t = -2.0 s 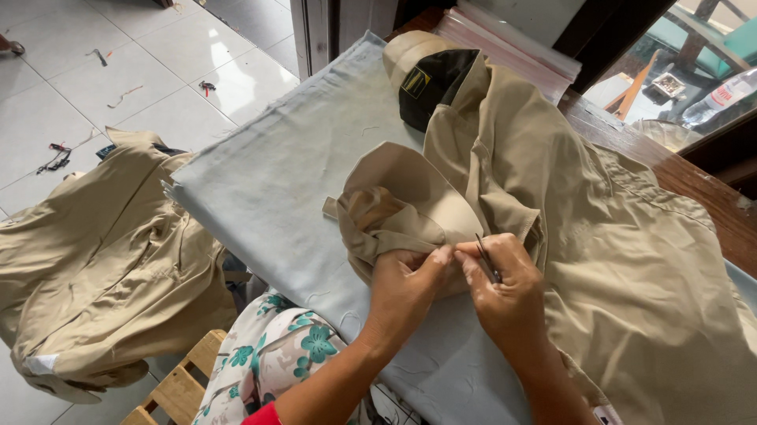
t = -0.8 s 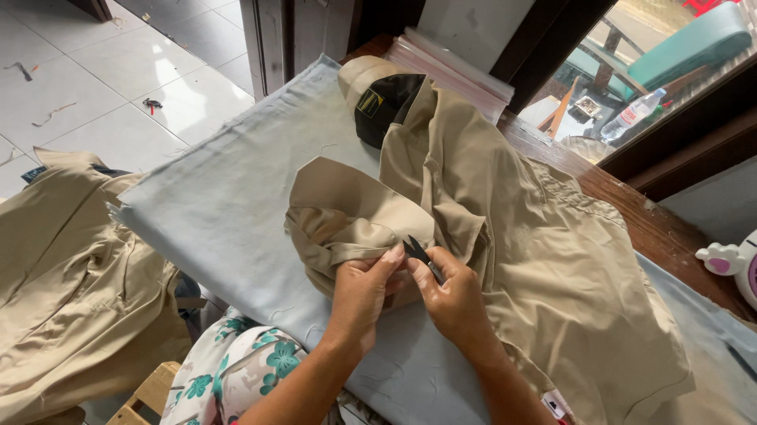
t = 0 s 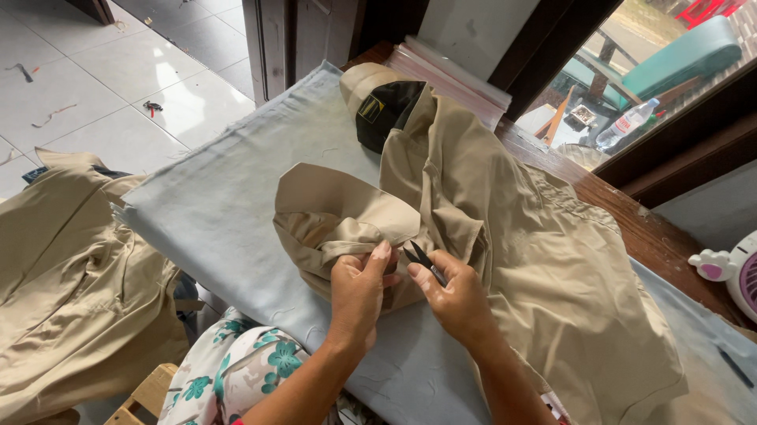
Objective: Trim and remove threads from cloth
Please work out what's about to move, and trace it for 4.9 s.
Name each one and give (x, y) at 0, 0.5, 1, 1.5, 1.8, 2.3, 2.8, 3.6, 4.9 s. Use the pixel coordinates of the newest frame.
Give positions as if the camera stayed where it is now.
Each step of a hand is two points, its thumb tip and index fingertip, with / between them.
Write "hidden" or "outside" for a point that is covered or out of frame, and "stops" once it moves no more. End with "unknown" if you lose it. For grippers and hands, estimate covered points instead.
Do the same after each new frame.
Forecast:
khaki jacket: (503, 234) (501, 232) (501, 233) (499, 232) (500, 231) (495, 228) (495, 228) (511, 226) (485, 226)
black thread snips: (425, 263) (429, 264) (428, 261) (445, 259) (449, 254) (453, 265) (446, 270) (478, 241) (743, 304)
left hand: (386, 243)/(399, 248) (387, 243)/(401, 269) (396, 249)/(411, 268) (403, 253)/(415, 265) (410, 254)/(408, 267) (405, 261)/(398, 278) (407, 261)/(407, 273) (408, 281)/(406, 295) (391, 176)/(375, 188)
right hand: (413, 267)/(432, 287) (416, 267)/(439, 289) (415, 263)/(434, 286) (424, 257)/(427, 259) (429, 251)/(425, 259) (441, 275)/(451, 260) (434, 279)/(441, 271) (458, 236)/(464, 261) (717, 273)/(677, 254)

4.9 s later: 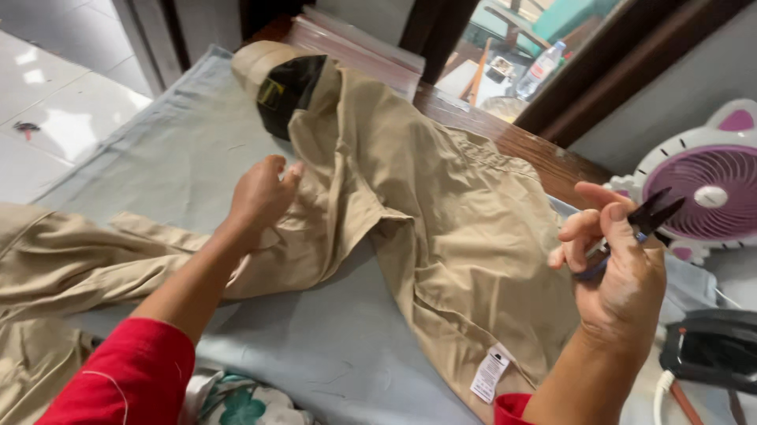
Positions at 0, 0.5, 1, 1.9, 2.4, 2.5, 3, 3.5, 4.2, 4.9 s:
khaki jacket: (408, 195) (442, 209) (513, 103) (421, 232) (377, 218) (372, 238) (377, 225) (377, 236) (407, 213) (371, 236)
black thread snips: (633, 228) (586, 300) (717, 235) hidden hidden hidden (384, 279) (424, 221) (360, 210) (291, 202)
left hand: (298, 162)/(285, 178) (349, 134)/(354, 122) (121, 8)/outside (328, 144)/(330, 114) (77, 87)/(49, 127) (78, 132)/(65, 159) (307, 292)/(280, 216) (279, 276)/(229, 214) (305, 307)/(262, 254) (258, 269)/(237, 239)
right hand: (609, 204)/(576, 191) (561, 285)/(567, 289) (672, 222)/(691, 239) (571, 400)/(564, 368) unknown

